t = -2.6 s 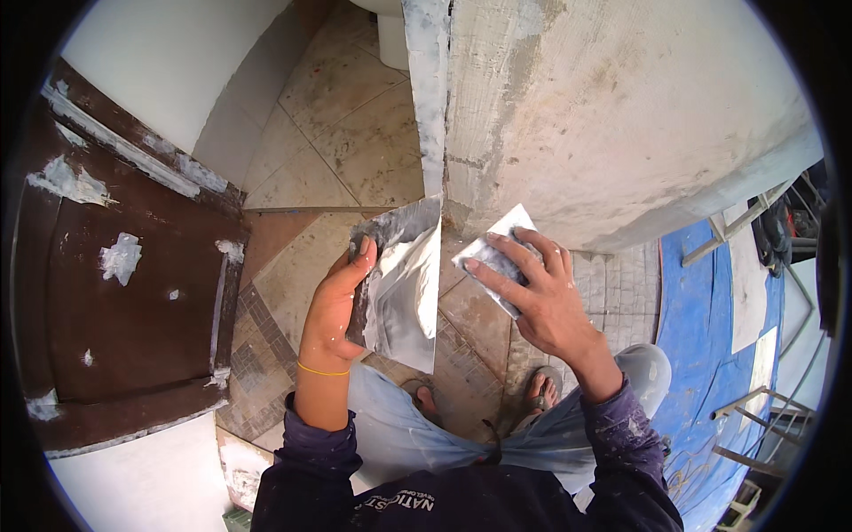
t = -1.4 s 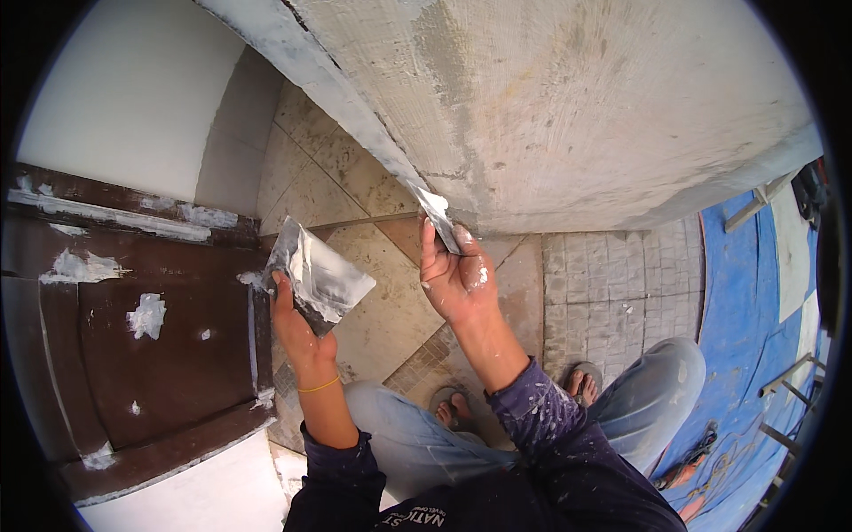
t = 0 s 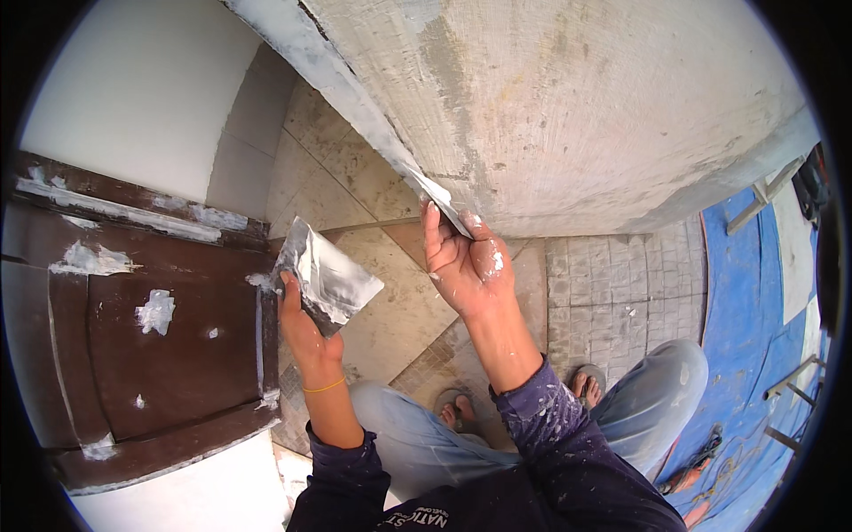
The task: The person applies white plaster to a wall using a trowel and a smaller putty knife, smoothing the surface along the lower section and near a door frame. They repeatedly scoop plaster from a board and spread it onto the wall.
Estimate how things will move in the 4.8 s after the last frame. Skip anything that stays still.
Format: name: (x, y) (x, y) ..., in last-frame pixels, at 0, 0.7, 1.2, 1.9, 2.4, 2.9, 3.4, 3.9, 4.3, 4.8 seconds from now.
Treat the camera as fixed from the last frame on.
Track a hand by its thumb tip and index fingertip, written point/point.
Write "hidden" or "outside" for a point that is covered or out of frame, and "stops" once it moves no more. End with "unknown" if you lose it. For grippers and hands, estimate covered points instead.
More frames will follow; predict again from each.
large metal plastering blade: (326, 277) (326, 274) (328, 275) (366, 303) (338, 309) (344, 303) (365, 291) (358, 313) (305, 323) (361, 341)
small metal putty knife: (442, 206) (436, 197) (531, 195) (447, 279) (451, 225) (459, 220) (537, 239) (434, 256) (380, 341) (410, 348)
left hand: (286, 275)/(299, 257) (290, 273)/(302, 257) (289, 273)/(301, 256) (331, 287)/(355, 268) (301, 299)/(322, 274) (305, 292)/(326, 270) (321, 280)/(343, 258) (300, 298)/(321, 276) (257, 328)/(295, 326) (301, 320)/(334, 287)
right hand: (466, 210)/(444, 195) (465, 204)/(441, 189) (545, 206)/(522, 191) (472, 307)/(427, 286) (469, 227)/(447, 218) (474, 216)/(456, 205) (553, 257)/(554, 225) (480, 278)/(398, 275) (446, 362)/(354, 370) (449, 361)/(376, 404)

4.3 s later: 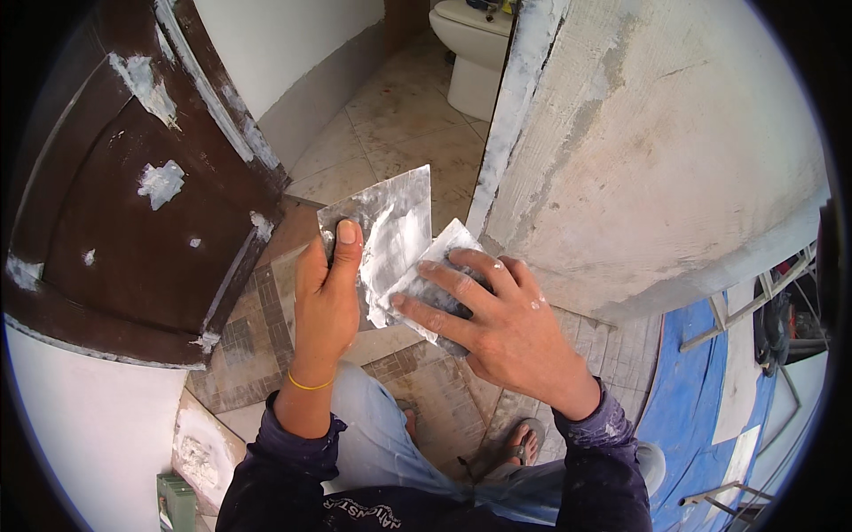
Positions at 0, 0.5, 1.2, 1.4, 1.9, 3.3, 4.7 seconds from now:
large metal plastering blade: (379, 242) (419, 281) (365, 235) (341, 229) (321, 236) (300, 239) (375, 283)
small metal putty knife: (439, 286) (479, 291) (471, 310) (457, 303) (455, 291) (500, 301) (428, 323)
left hand: (340, 219)/(356, 245) (382, 236)/(413, 228) (311, 214)/(333, 223) (293, 206)/(293, 206) (287, 208)/(300, 198) (270, 214)/(279, 204) (368, 257)/(371, 262)
right hand: (481, 328)/(409, 301) (485, 326)/(448, 322) (491, 345)/(444, 336) (460, 310)/(444, 293) (466, 295)/(459, 288) (507, 307)/(500, 296) (444, 349)/(409, 329)

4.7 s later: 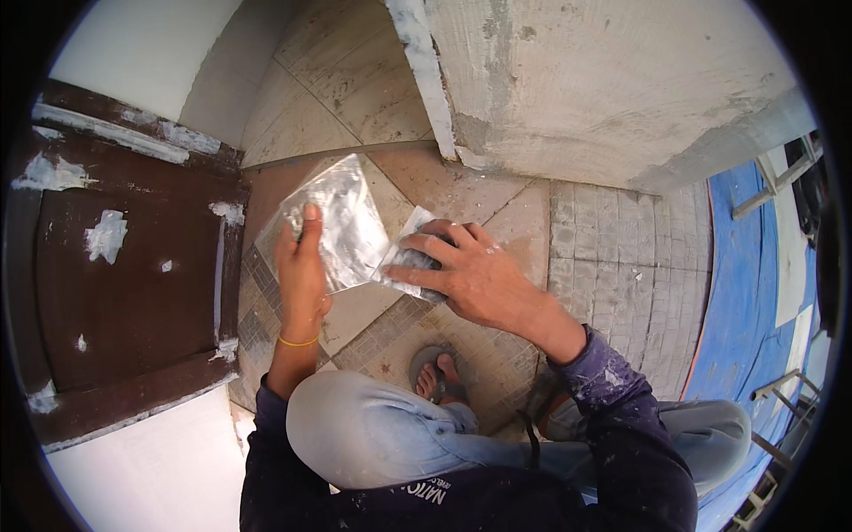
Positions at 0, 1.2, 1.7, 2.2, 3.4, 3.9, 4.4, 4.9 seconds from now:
large metal plastering blade: (333, 226) (274, 319) (272, 320) (298, 253) (328, 271) (320, 263) (363, 239) (348, 246)
small metal putty knife: (415, 253) (452, 163) (474, 166) (492, 200) (454, 171) (481, 178) (509, 204) (488, 167)
left hand: (308, 200)/(322, 202) (210, 319)/(232, 285) (213, 321)/(232, 287) (260, 229)/(287, 216) (283, 234)/(315, 214) (274, 232)/(306, 212) (310, 214)/(339, 197) (301, 219)/(320, 225)
right hand: (450, 280)/(391, 271) (466, 170)/(456, 155) (488, 170)/(474, 157) (498, 221)/(502, 183) (467, 174)/(456, 161) (493, 181)/(479, 169) (501, 229)/(515, 180) (521, 209)/(452, 166)

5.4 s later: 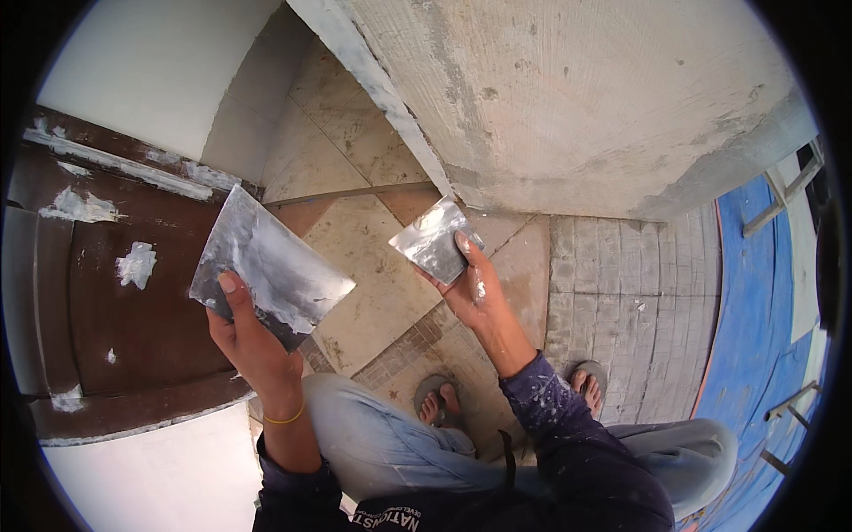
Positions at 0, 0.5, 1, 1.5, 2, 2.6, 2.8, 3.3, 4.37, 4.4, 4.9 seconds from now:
large metal plastering blade: (269, 269) (282, 263) (285, 264) (288, 265) (305, 265) (353, 303) (340, 297) (274, 265) (288, 264) (289, 260) (357, 281)
small metal putty knife: (435, 241) (450, 205) (447, 198) (455, 200) (518, 225) (439, 240) (439, 233) (435, 234) (462, 191) (468, 189) (455, 286)
left hand: (217, 276)/(234, 265) (237, 260)/(246, 249) unknown
right hand: (454, 236)/(437, 227) (464, 209)/(456, 198) (463, 204)/(454, 194) (468, 204)/(458, 194) (538, 227)/(525, 217) (463, 268)/(402, 252) (471, 278)/(406, 248) (463, 229)/(446, 217) (477, 195)/(461, 179) (481, 194)/(464, 178) (447, 323)/(448, 289)

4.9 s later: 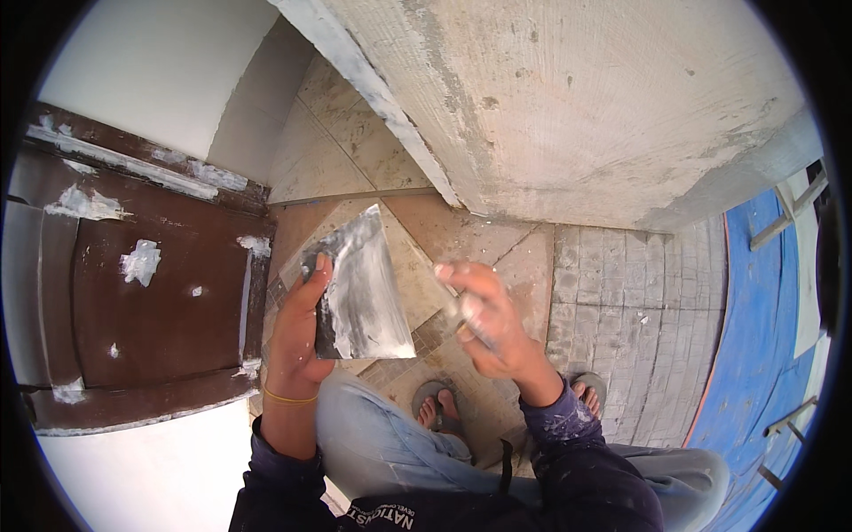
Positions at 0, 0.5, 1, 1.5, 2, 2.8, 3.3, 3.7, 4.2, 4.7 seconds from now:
large metal plastering blade: (357, 289) (350, 303) (286, 268) (293, 265) (299, 264) (294, 288) (339, 311) (304, 311) (316, 289) (245, 253)
small metal putty knife: (453, 299) (437, 247) (435, 233) (443, 193) (467, 190) (600, 230) (377, 317) (410, 300) (435, 266) (417, 304)
left hand: (323, 261)/(344, 251) (326, 284)/(339, 285) (247, 271)/(259, 259) (255, 261)/(264, 253) (261, 260)/(271, 250) (243, 274)/(265, 254) (326, 285)/(350, 283) (276, 293)/(300, 280) (298, 266)/(312, 260) (204, 256)/(213, 239)
right hand: (445, 334)/(444, 304) (468, 280)/(410, 256) (458, 234)/(446, 220) (464, 200)/(452, 184) (487, 192)/(467, 180) (619, 239)/(613, 221) (395, 341)/(347, 336) (423, 317)/(392, 288) (452, 286)/(421, 254) (409, 317)/(397, 282)

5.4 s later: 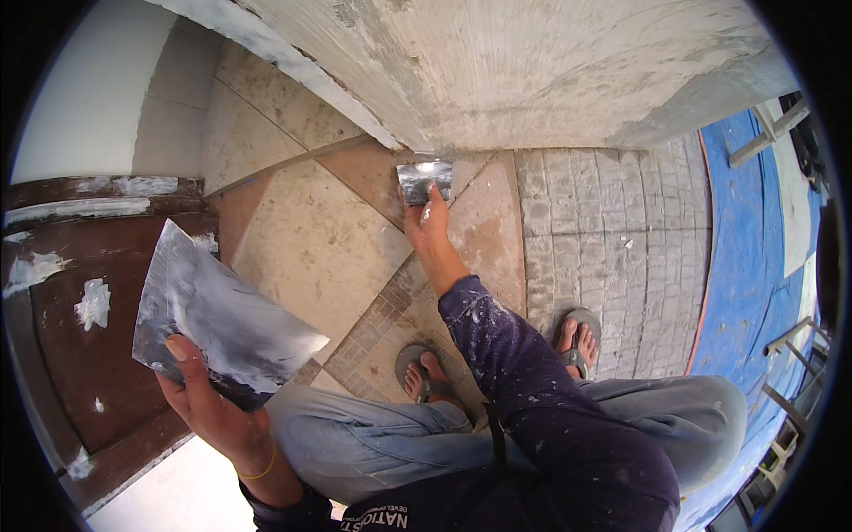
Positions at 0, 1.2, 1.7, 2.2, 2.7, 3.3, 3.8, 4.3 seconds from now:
large metal plastering blade: (220, 319) (263, 304) (284, 299) (224, 272) (226, 273) (227, 271) (226, 276) (253, 275)
small metal putty knife: (425, 182) (455, 200) (401, 227) (397, 228) (407, 170) (417, 166) (451, 166) (431, 216)
left hand: (167, 343)/(174, 315) (217, 296)/(237, 271) (243, 281)/(251, 272) (184, 278)/(194, 262) (188, 272)/(193, 264) (189, 271)/(191, 262) (186, 277)/(187, 265) (204, 264)/(217, 242)
right hand: (432, 182)/(428, 175) (459, 211)/(461, 174) (440, 256)/(356, 239) (406, 221)/(393, 213) (427, 171)/(414, 162) (434, 167)/(418, 157) (471, 163)/(457, 156) (446, 210)/(436, 204)

